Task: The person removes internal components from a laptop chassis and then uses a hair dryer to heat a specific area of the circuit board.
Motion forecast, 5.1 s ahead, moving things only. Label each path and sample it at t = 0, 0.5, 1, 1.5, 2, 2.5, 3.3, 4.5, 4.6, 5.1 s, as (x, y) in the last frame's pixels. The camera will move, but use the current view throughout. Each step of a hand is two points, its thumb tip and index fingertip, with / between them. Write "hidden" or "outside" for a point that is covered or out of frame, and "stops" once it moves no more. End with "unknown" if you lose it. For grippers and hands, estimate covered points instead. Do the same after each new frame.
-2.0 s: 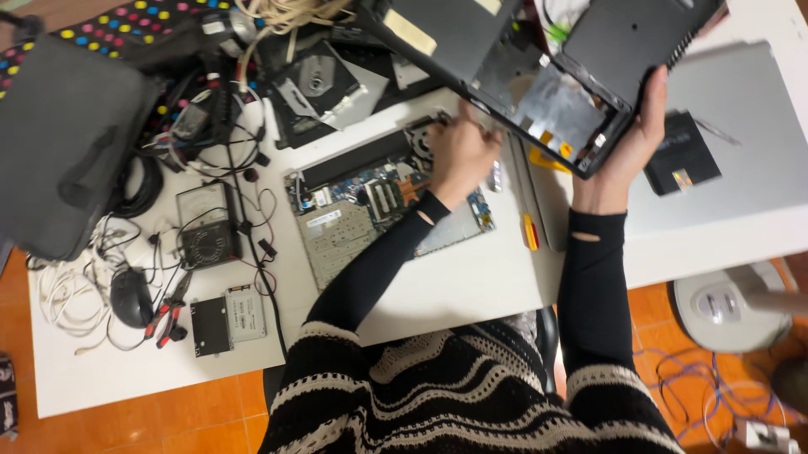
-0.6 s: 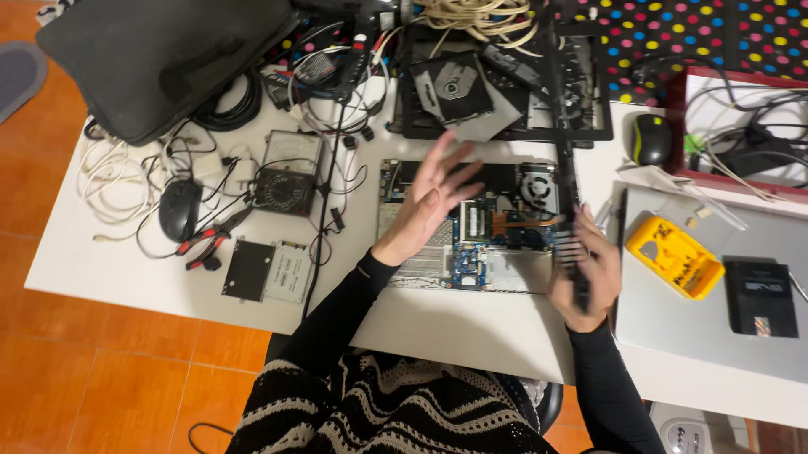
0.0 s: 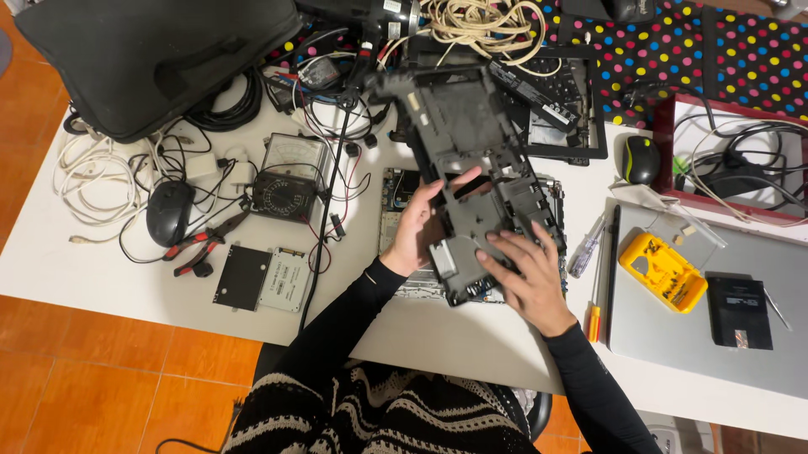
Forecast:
black laptop bottom case: (470, 183) (449, 189) (444, 187) (428, 171) (336, 133) (216, 86) (110, 86) (265, 91) (302, 113) (307, 134)
black hair dryer: (364, 18) (364, 18) (364, 18) (364, 18) (364, 18) (364, 18) (363, 46) (547, 151) (545, 162) (547, 172)
left hand: (434, 182)/(479, 172) (425, 186)/(454, 197) (416, 182)/(465, 165) (402, 177)/(453, 153) (317, 142)/(338, 170) (212, 108)/(217, 67) (107, 95)/(125, 86) (255, 96)/(282, 70) (282, 116)/(311, 90) (293, 154)/(314, 121)
right hand: (503, 268)/(480, 254) (508, 275)/(477, 265) (499, 277)/(471, 263) (491, 276)/(467, 259) (495, 269)/(483, 253) (513, 262)/(500, 248) (345, 47)/(364, 51) (524, 228)/(540, 208) (526, 238)/(544, 218) (525, 244)/(549, 227)

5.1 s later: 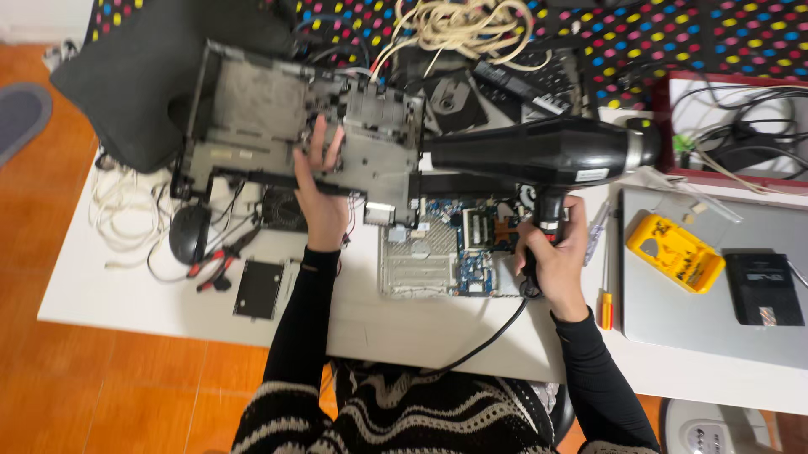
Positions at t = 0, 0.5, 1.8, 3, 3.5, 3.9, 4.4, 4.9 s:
black laptop bottom case: (303, 132) (298, 137) (312, 147) (394, 248) (399, 241) (398, 254) (398, 269) (395, 269)
black hair dryer: (543, 151) (485, 185) (554, 172) (555, 158) (530, 175) (530, 174) (541, 186) (533, 191)
left hand: (290, 153)/(309, 119) (279, 159)/(316, 128) (292, 175)/(348, 146) (378, 184)/(401, 211) (375, 177)/(415, 235) (396, 194)/(410, 265) (405, 212)/(405, 277) (397, 211)/(426, 243)
right hand: (526, 226)/(549, 207) (489, 251)/(502, 231) (519, 237)/(535, 225) (523, 232)/(536, 217) (509, 246)/(522, 226) (508, 240)/(522, 221) (512, 244)/(528, 228) (507, 245)/(525, 230)

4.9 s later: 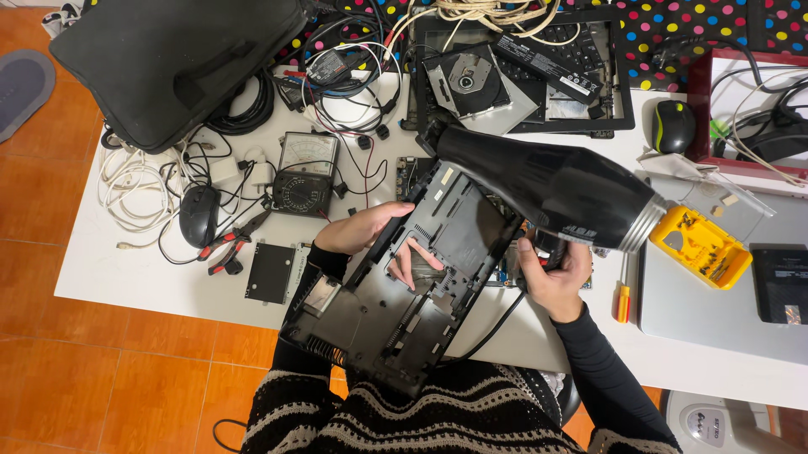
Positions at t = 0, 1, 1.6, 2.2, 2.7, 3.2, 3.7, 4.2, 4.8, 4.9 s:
black laptop bottom case: (407, 265) (406, 270) (406, 259) (403, 234) (398, 211) (388, 192) (404, 197) (388, 182) (380, 176) (391, 180)
black hair dryer: (555, 189) (552, 196) (545, 191) (544, 187) (553, 175) (551, 172) (550, 190) (539, 195) (549, 188) (562, 182)
left hand: (408, 205)/(438, 238) (416, 214)/(406, 278) (405, 202)/(412, 264) (374, 183)/(407, 207) (356, 167)/(402, 195) (342, 153)/(393, 197) (358, 165)/(384, 159) (336, 155)/(395, 200) (325, 159)/(390, 199) (333, 160)/(394, 203)
right hand: (523, 240)/(542, 225) (519, 244)/(534, 231) (517, 243)/(532, 227) (517, 241)/(535, 221) (522, 233)/(540, 217) (519, 231)/(538, 213) (514, 248)/(530, 232) (506, 248)/(522, 230) (514, 242)/(533, 223) (521, 238)/(542, 219)

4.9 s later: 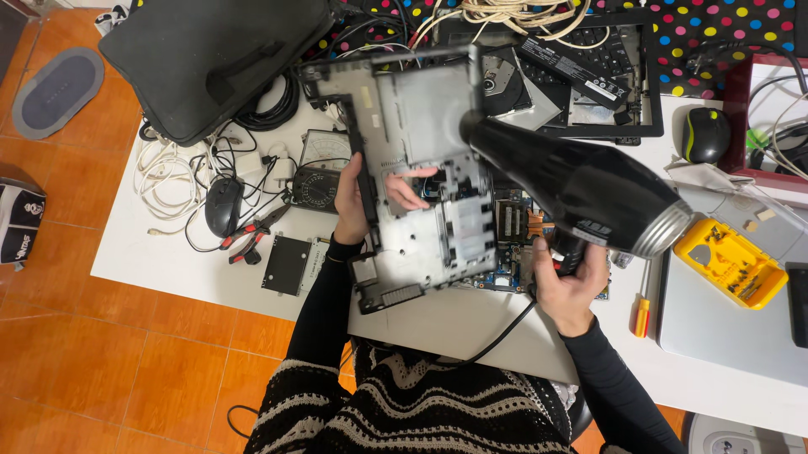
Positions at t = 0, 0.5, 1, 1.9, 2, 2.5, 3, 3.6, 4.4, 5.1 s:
black laptop bottom case: (410, 177) (387, 154) (372, 145) (362, 138) (364, 139) (341, 132) (319, 123) (308, 129) (281, 140) (316, 126)
black hair dryer: (587, 187) (574, 196) (513, 227) (559, 189) (566, 185) (576, 182) (552, 178) (540, 184) (492, 205) (503, 198)
left hand: (354, 154)/(413, 200) (344, 156)/(400, 142) (328, 156)/(386, 142) (316, 163)/(368, 155) (319, 165)/(370, 157) (304, 167)/(347, 128) (279, 163)/(302, 116) (265, 166)/(283, 117) (259, 178)/(270, 124) (285, 179)/(306, 122)
right hand: (540, 242)/(564, 224) (531, 252)/(551, 236) (500, 282)/(510, 267) (523, 247)/(539, 229) (527, 243)/(544, 224) (534, 237)/(551, 220) (524, 238)/(540, 228) (514, 250)/(526, 236) (491, 269)/(498, 248) (497, 265)/(505, 243)

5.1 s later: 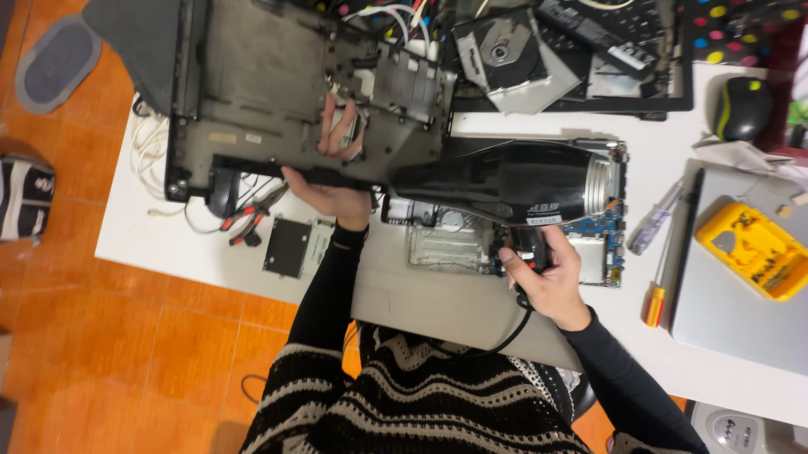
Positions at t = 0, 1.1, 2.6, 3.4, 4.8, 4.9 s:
black laptop bottom case: (309, 107) (348, 121) (239, 105) (216, 77) stops
black hair dryer: (511, 183) (580, 161) (609, 175) outside (389, 12) (389, 12)
left hand: (280, 165)/(301, 103) (296, 139)/(338, 98) (207, 117)/(184, 108) (409, 166)/(391, 125) (409, 156)/(387, 109) (409, 160)/(391, 111)
right hand: (504, 253)/(513, 230) (535, 226)/(555, 209) (564, 237)/(574, 218) (439, 29)/(453, 24) (477, 44)/(480, 18) (551, 62)/(546, 56)

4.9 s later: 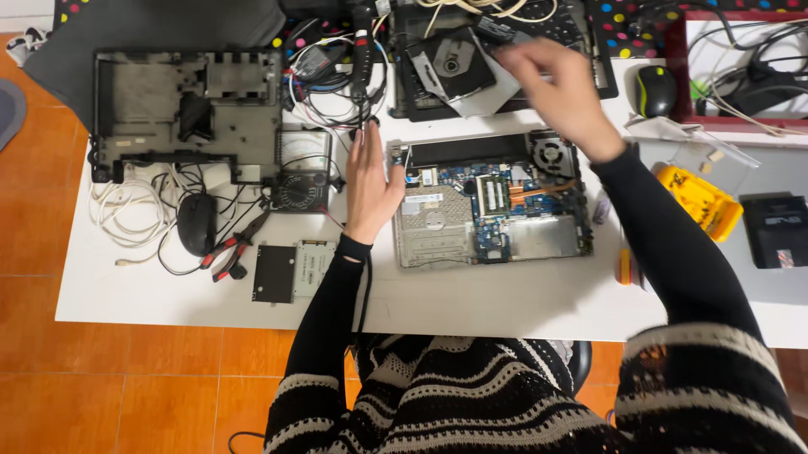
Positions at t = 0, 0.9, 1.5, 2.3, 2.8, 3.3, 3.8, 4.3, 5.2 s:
left hand: (392, 168)/(369, 124) (409, 156)/(405, 125) (377, 164)/(391, 115) (391, 156)/(386, 157) (393, 156)/(387, 163) (394, 156)/(387, 166) (394, 157)/(387, 165) (398, 157)/(389, 177) (439, 179)/(409, 131)
right hand: (514, 61)/(507, 58) (627, 138)/(626, 158) (607, 162)/(604, 161) (591, 173)/(590, 160) (592, 172)/(593, 160) (590, 173)/(592, 161) (588, 175)/(591, 162) (589, 173)/(591, 162) (627, 152)/(631, 159)

